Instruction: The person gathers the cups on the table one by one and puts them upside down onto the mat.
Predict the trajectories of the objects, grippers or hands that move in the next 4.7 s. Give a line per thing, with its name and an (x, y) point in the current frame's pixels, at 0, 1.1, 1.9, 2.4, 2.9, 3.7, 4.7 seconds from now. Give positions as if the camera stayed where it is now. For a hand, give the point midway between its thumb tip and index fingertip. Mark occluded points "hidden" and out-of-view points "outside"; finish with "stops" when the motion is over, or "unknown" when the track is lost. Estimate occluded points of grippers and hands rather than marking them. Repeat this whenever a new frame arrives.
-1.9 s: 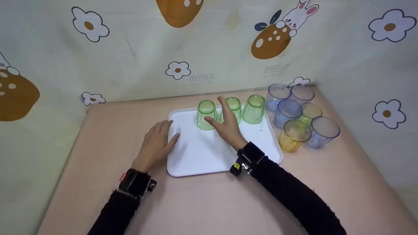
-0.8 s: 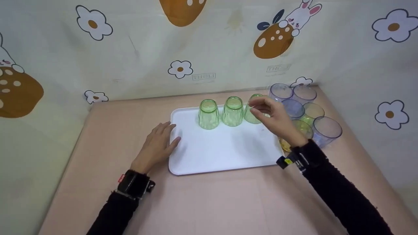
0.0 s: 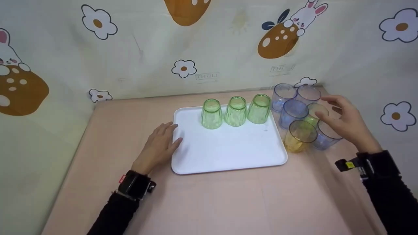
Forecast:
blue translucent cup: (326, 136) (327, 132) (343, 120) (342, 106) (338, 98) (315, 97) (273, 97)
left hand: (176, 134) (175, 137) (176, 137) (178, 136) (179, 136) (185, 133) (194, 119)
right hand: (316, 108) (321, 132) (342, 118) (350, 105) (343, 94) (321, 93) (279, 95)

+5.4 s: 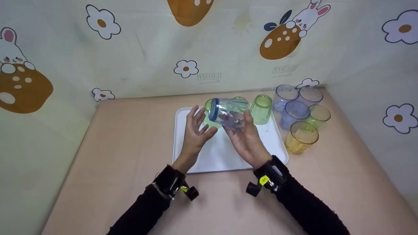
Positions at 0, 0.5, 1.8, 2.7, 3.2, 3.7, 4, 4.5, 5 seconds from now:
blue translucent cup: (229, 113) (217, 120) (186, 115) (187, 115) stops
left hand: (203, 116) (207, 117) (182, 113) (184, 111) (186, 112) (181, 110) (175, 110) (179, 116) (181, 123)
right hand: (238, 108) (225, 113) (241, 118) (251, 119) (249, 122) (254, 124) (263, 123) (287, 118) (308, 118)

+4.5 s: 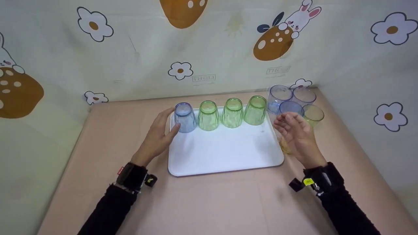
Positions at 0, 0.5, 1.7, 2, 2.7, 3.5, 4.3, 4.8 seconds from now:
yellow translucent cup: (285, 145) (285, 145) (296, 136) (296, 133) (290, 124) (272, 119) (252, 122) (242, 125)
left hand: (175, 118) (176, 125) (178, 131) (179, 131) (181, 132) (190, 133) (212, 133) (221, 126)
right hand: (282, 118) (302, 118) (291, 133) (291, 130) (290, 120) (278, 117) (260, 115) (248, 122)

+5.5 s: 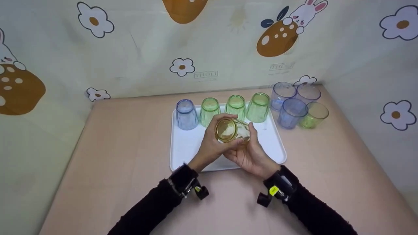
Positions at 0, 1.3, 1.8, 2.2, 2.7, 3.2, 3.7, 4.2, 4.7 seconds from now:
yellow translucent cup: (232, 131) (198, 132) (187, 134) (184, 135) stops
left hand: (235, 129) (203, 129) (192, 130) (189, 131) (187, 130) (179, 122) (182, 127) (186, 132) (186, 133)
right hand: (235, 128) (260, 128) (269, 129) (273, 129) (279, 130) (292, 124) (321, 119) (321, 118) (316, 117)

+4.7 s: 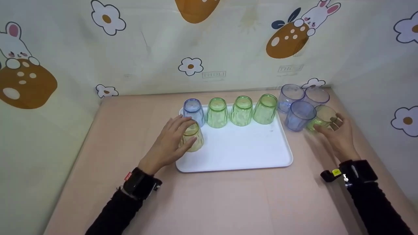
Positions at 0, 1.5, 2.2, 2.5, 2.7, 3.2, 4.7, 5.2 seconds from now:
green translucent cup: (321, 119) (337, 111) (339, 106) (330, 106) (326, 105) (309, 108) (239, 134) (239, 133)
left hand: (193, 132) (197, 133) (197, 134) (198, 134) (198, 134) (202, 133) (240, 131) (242, 134)
right hand: (324, 121) (334, 113) (335, 107) (328, 107) (324, 107) (311, 110) (244, 128) (244, 127)

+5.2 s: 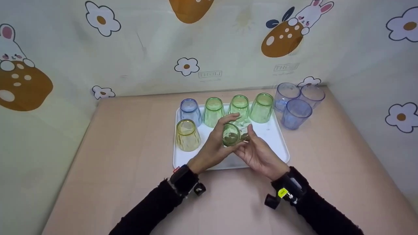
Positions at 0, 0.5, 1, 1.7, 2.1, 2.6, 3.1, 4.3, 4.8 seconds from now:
green translucent cup: (234, 132) (226, 128) (219, 130) (216, 130) stops
left hand: (238, 133) (228, 128) (222, 127) (217, 127) (218, 127) (219, 127) (219, 134) (207, 137) (205, 133)
right hand: (240, 126) (256, 129) (267, 130) (269, 132) (274, 131) (296, 127) (301, 125) (296, 118) (295, 116)

